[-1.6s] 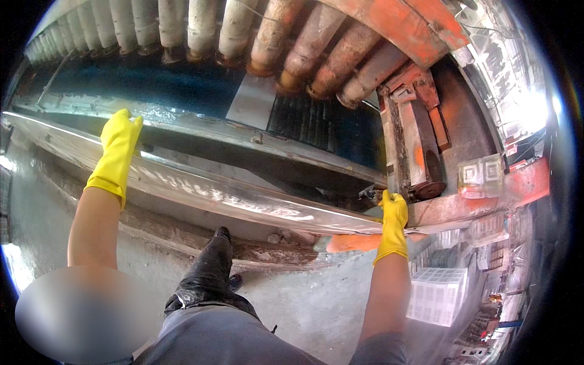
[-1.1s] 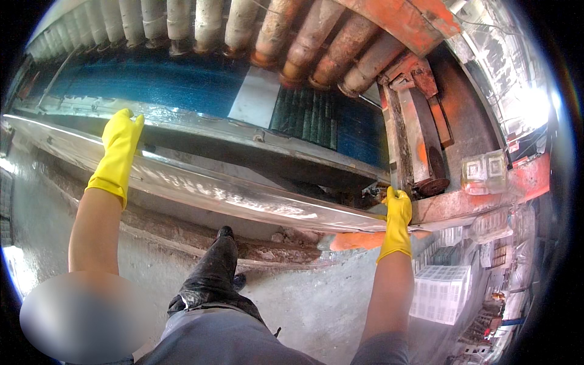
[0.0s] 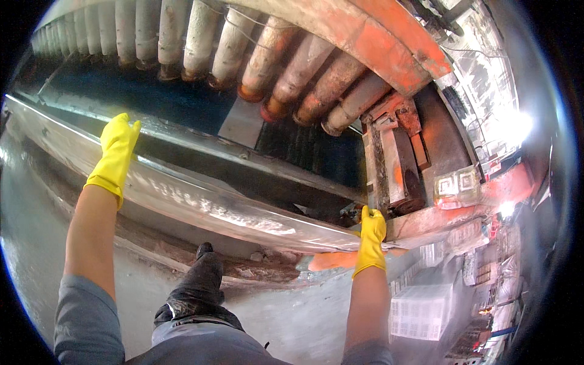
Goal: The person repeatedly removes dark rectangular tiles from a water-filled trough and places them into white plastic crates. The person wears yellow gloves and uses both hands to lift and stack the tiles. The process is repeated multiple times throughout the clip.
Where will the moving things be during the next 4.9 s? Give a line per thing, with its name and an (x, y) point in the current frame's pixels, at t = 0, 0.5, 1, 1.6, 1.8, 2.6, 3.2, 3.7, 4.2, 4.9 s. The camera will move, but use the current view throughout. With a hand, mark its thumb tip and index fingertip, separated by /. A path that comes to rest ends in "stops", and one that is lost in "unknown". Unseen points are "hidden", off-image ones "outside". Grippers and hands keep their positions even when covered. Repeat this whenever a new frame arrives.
left hand: (137, 123)/(126, 118) (135, 118)/(124, 113) (123, 113)/(105, 105) (129, 124)/(122, 96) unknown
right hand: (365, 206)/(368, 213) (363, 205)/(367, 212) (362, 203)/(368, 208) (360, 196)/(363, 201) (362, 196)/(365, 203) (361, 196)/(366, 201) (364, 199)/(366, 206) (362, 198)/(366, 201) (362, 199)/(366, 203) (365, 204)/(368, 209)

